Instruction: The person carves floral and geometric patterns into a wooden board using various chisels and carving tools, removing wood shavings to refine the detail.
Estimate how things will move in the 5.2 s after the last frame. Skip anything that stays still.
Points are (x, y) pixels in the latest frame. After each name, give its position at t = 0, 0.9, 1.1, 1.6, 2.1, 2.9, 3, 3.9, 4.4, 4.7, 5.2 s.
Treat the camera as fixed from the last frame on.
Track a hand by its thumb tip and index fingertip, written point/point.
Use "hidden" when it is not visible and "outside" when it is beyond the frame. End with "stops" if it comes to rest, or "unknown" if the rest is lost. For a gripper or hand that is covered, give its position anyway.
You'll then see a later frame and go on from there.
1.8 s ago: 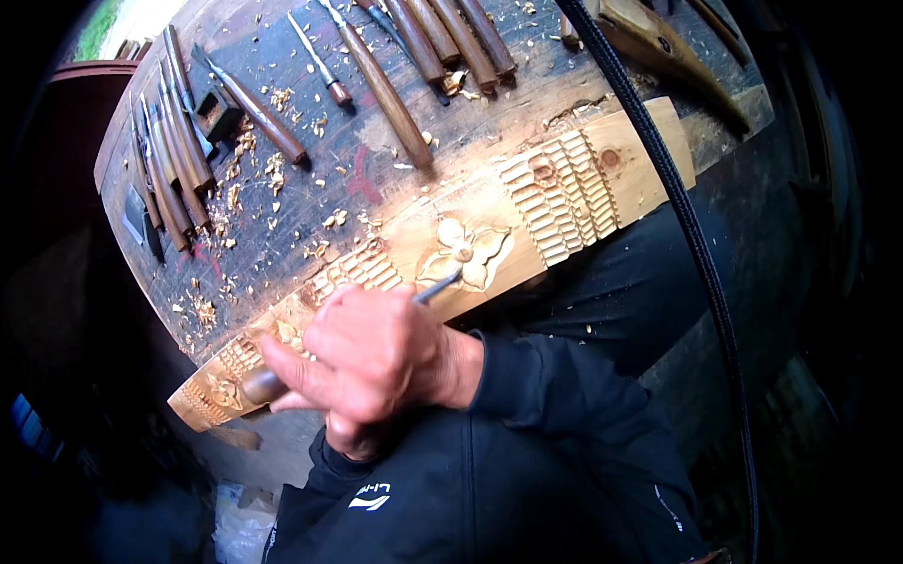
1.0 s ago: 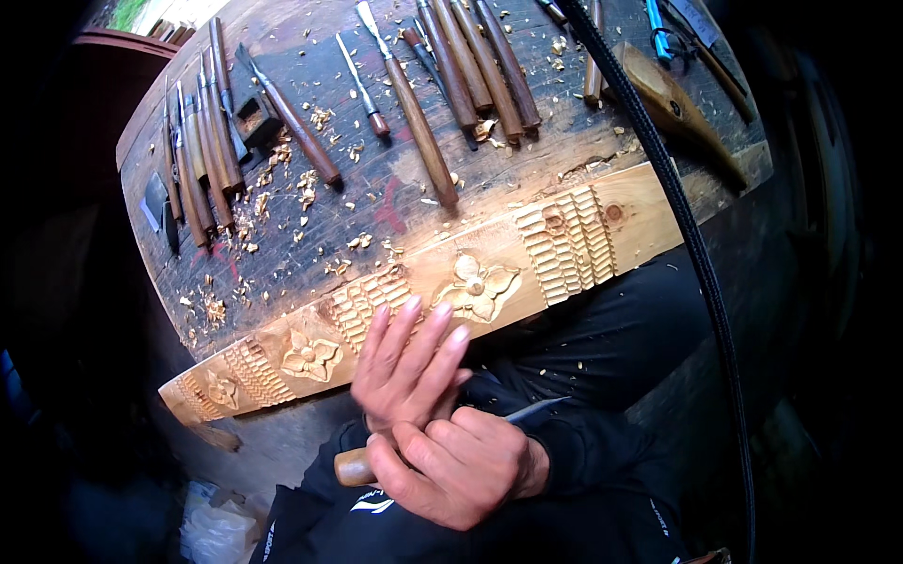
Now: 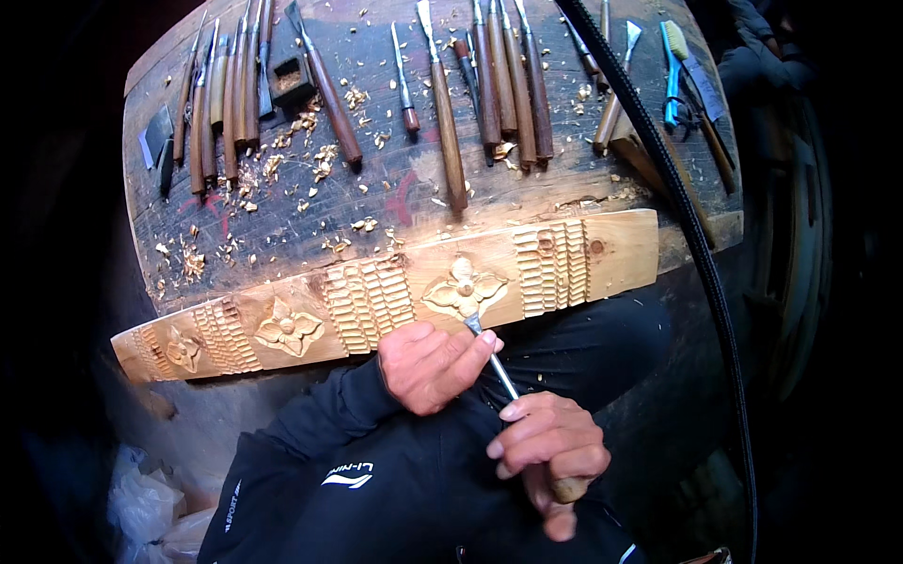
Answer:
wooden-handled fishtail carving chisel: (514, 395) (531, 359) (530, 358) (512, 372) (516, 369) (505, 378) (505, 377) (504, 378) (507, 382) (511, 380) (586, 387)
left hand: (473, 362)/(494, 336) (483, 353)/(501, 319) (483, 351)/(500, 318) (472, 351)/(496, 321) (473, 348)/(495, 323) (483, 352)/(485, 328) (483, 352)/(485, 328) (463, 361)/(488, 323) (483, 356)/(490, 332) (468, 355)/(493, 328) (461, 330)/(449, 285)
right hand: (550, 543)/(545, 469) (688, 418)/(594, 417) (687, 416)/(594, 416) (640, 476)/(549, 449) (659, 459)/(559, 439) (624, 489)/(534, 457) (623, 489)/(535, 457) (596, 483)/(531, 456) (614, 487)/(549, 459) (612, 514)/(557, 454) (647, 518)/(612, 434)

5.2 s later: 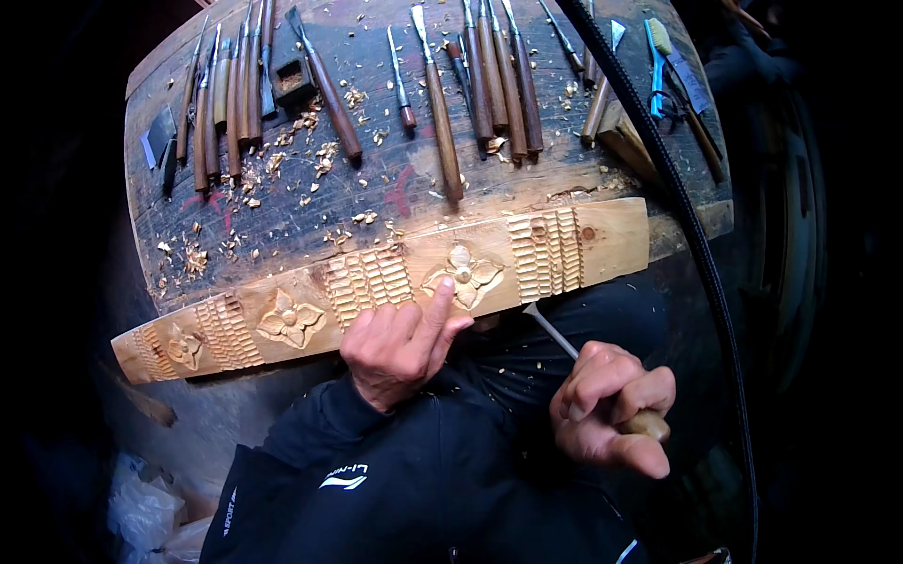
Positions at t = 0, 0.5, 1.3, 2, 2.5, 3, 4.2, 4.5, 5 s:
wooden-handled fishtail carving chisel: (586, 364) (460, 339) (367, 329) (376, 328) (384, 321) (390, 304) (407, 421) (483, 397) (511, 380)
left hand: (459, 320)/(447, 274) (466, 339)/(460, 307) (441, 303)/(428, 270) (448, 305)/(426, 270) (446, 311)/(417, 275) (455, 294)/(419, 258) (402, 387)/(402, 345) (429, 361)/(429, 342) (427, 344)/(421, 330)
right hand: (656, 491)/(614, 411) (333, 397)/(453, 289) (235, 419)/(287, 343) (242, 420)/(303, 344) (248, 402)/(316, 325) (256, 344)/(335, 290) (335, 474)/(380, 433) (480, 502)/(482, 430) (527, 435)/(538, 380)

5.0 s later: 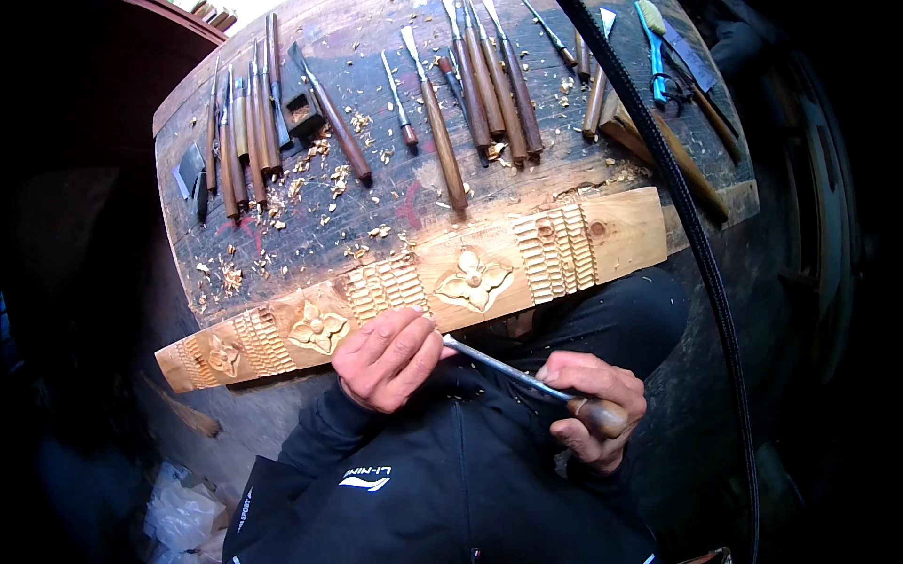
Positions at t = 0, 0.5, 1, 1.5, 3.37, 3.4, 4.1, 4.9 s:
wooden-handled fishtail carving chisel: (522, 378) (544, 360) (542, 328) (542, 331) (522, 342) stops
left hand: (445, 347)/(436, 334) (477, 357)/(476, 331) (562, 349)/(598, 325) (563, 358)/(600, 324) (531, 437)/(566, 354) (532, 437)/(567, 354) (541, 430)/(563, 350) (542, 425)/(559, 352)
right hand: (535, 433)/(546, 378) (551, 393)/(552, 361) (562, 351)/(566, 341) (565, 348)/(571, 338) (537, 376)/(534, 361) (539, 376)/(536, 360) (542, 370)/(543, 355) (533, 375)/(533, 361)

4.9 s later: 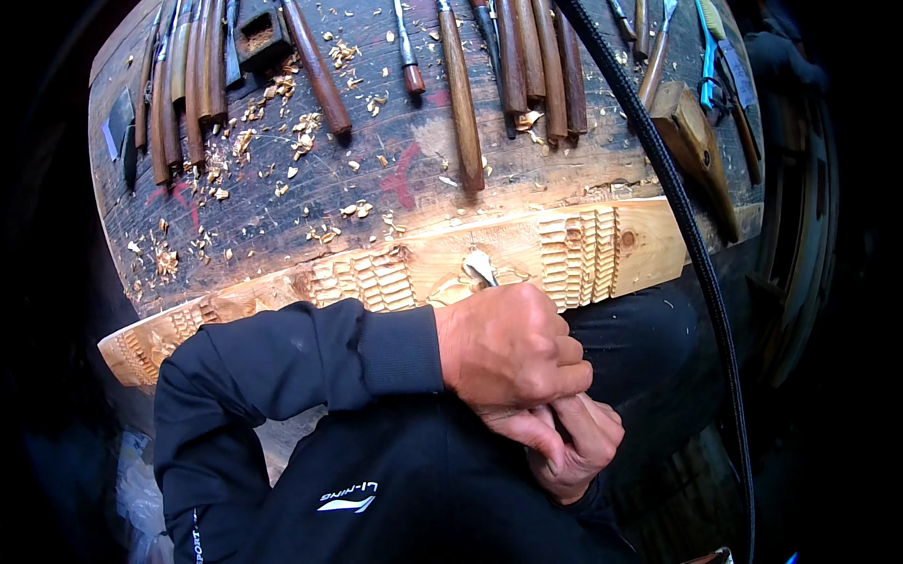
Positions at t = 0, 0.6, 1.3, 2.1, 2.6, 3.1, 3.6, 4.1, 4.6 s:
wooden-handled fishtail carving chisel: (526, 358) (523, 357) (520, 358) (617, 188) (534, 99) (489, 125) (483, 129) (486, 132) (479, 135)
left hand: (543, 454)/(567, 375) (540, 462)/(573, 377) (543, 451)/(567, 376) (556, 235)/(580, 197) (460, 149)/(477, 165) (483, 176)/(491, 180) (480, 178)/(488, 182) stops
right hand: (535, 395)/(537, 380) (532, 401)/(538, 381) (520, 399)/(528, 382) (605, 110)/(599, 111) (504, 25)/(498, 44) (464, 32)/(455, 44) (476, 4)/(454, 13) (462, 11)/outside outside/(406, 7)

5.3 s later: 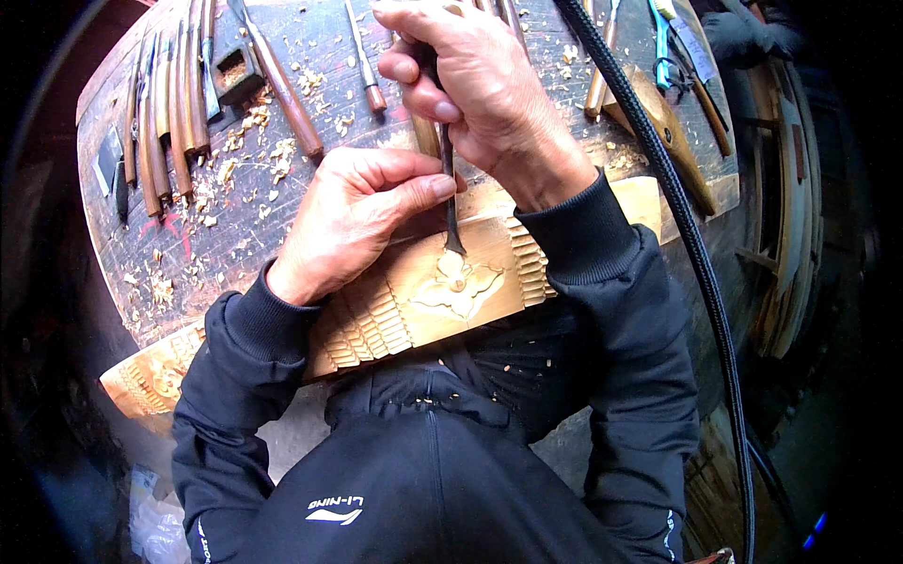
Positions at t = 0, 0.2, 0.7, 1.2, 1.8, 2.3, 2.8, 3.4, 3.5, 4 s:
wooden-handled fishtail carving chisel: (444, 135) (445, 137) (443, 142) (450, 136) (440, 146) (438, 149) (436, 148) (423, 161) stops
left hand: (448, 186)/(457, 186) (448, 186)/(458, 190) (444, 189)/(454, 191) (445, 181)/(457, 183) (443, 183)/(452, 191) (442, 182)/(455, 192) (440, 184)/(450, 193) (440, 188)/(442, 208) stops
right hand: (385, 12)/(385, 37) (389, 12)/(396, 43) (404, 16)/(415, 48) (392, 16)/(393, 42) (387, 26)/(406, 55) (387, 27)/(400, 56) (378, 29)/(396, 56) (360, 42)/(365, 65) stops

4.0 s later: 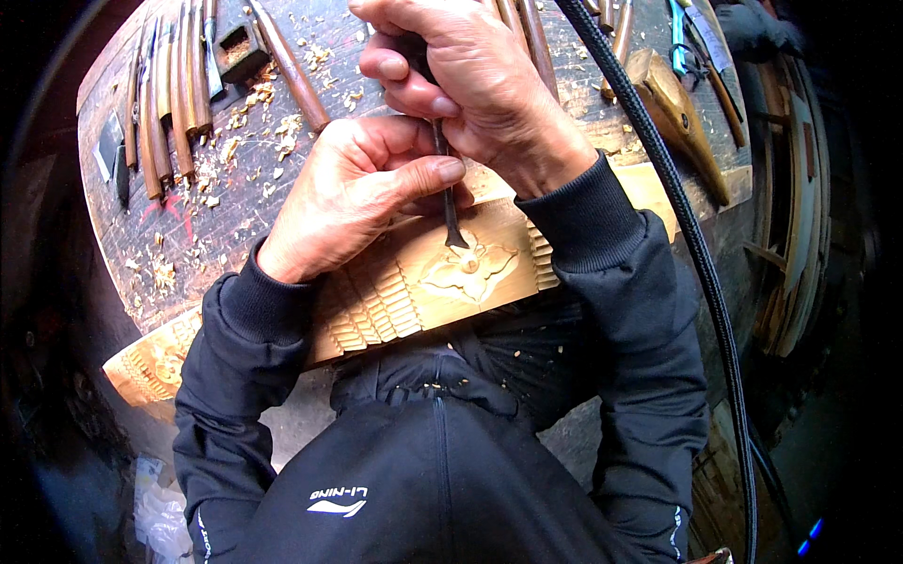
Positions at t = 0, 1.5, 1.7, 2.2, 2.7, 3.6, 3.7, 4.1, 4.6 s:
wooden-handled fishtail carving chisel: (437, 131) (436, 142) (437, 143) (351, 99) (327, 228) (333, 235) stops
left hand: (454, 164)/(458, 181) (456, 176)/(458, 194) (456, 181)/(461, 193) (413, 162)/(426, 132) (272, 348)/(331, 264) (283, 355)/(347, 238) (287, 353)/(353, 241) (286, 349)/(357, 243) (291, 354)/(354, 236)
right hand: (366, 14)/(374, 39) (345, 29)/(368, 57) (340, 31)/(365, 59) (298, 5)/outside (185, 268)/(187, 149) (207, 268)/(212, 185) (207, 271)/(211, 184) (215, 301)/(235, 190) (216, 260)/(230, 181)

